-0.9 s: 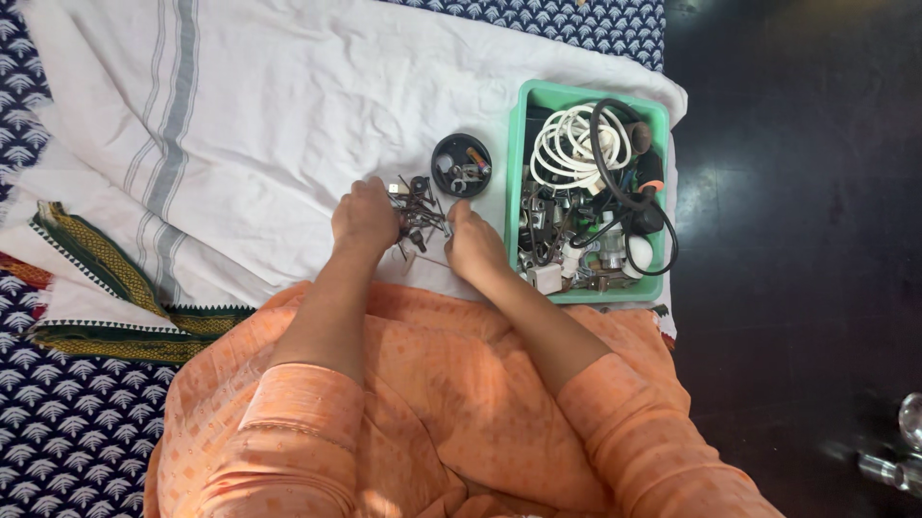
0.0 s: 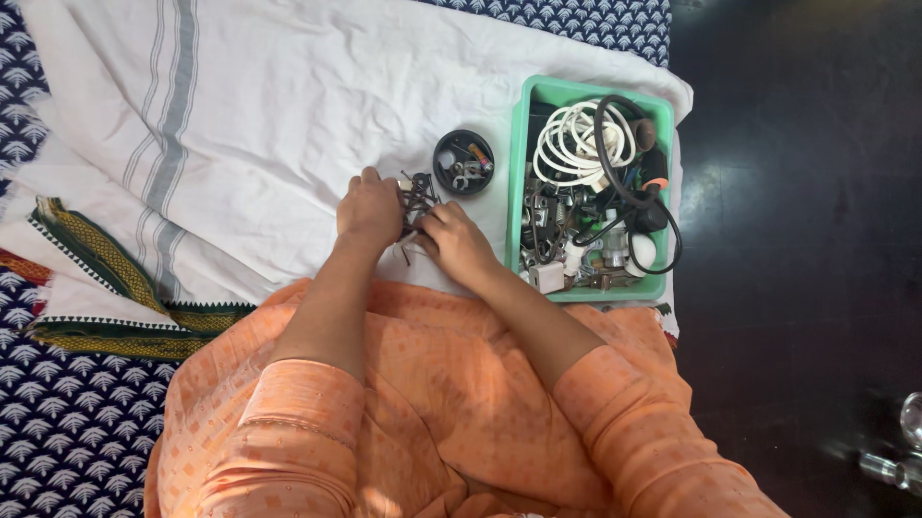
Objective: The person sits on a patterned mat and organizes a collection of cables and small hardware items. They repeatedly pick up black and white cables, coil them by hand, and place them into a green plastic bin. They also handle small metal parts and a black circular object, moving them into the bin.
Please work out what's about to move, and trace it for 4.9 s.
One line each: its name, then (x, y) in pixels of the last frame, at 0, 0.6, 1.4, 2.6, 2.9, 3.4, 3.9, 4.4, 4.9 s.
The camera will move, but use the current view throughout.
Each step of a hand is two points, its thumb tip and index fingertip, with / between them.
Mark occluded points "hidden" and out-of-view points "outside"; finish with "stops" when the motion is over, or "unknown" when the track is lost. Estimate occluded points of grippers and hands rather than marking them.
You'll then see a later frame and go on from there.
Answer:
small black round part: (421, 181) (421, 181) (421, 181) (421, 181) (421, 181) (413, 188) (435, 186) (443, 162) (443, 162)
left hand: (398, 205)/(392, 197) (414, 209)/(398, 153) (405, 187)/(401, 170) (401, 169)/(394, 138) (394, 186)/(392, 172) (407, 209)/(401, 183) (425, 196)/(421, 182) (405, 196)/(388, 179) (377, 210)/(376, 209)
right hand: (420, 241)/(420, 227) (436, 187)/(440, 178) (434, 212)/(440, 201) (447, 206)/(445, 203) (422, 237)/(432, 232) (452, 180)/(467, 157) (436, 200)/(442, 180) (445, 184)/(450, 176) (434, 223)/(436, 221)

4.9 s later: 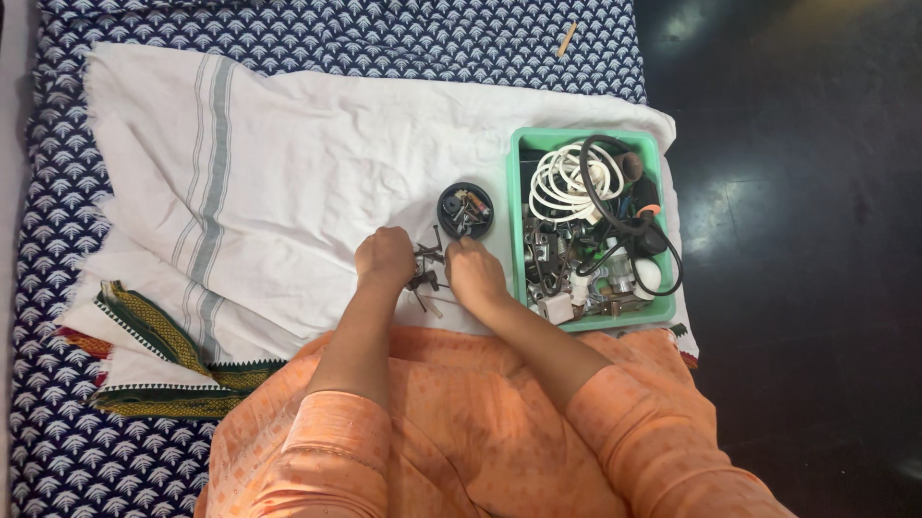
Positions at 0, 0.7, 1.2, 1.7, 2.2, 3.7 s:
right hand: (452, 261)/(454, 258) (442, 259)/(448, 252) (460, 228)/(472, 215) (446, 256)/(453, 253) (436, 260)/(445, 252) (434, 274)/(438, 263)

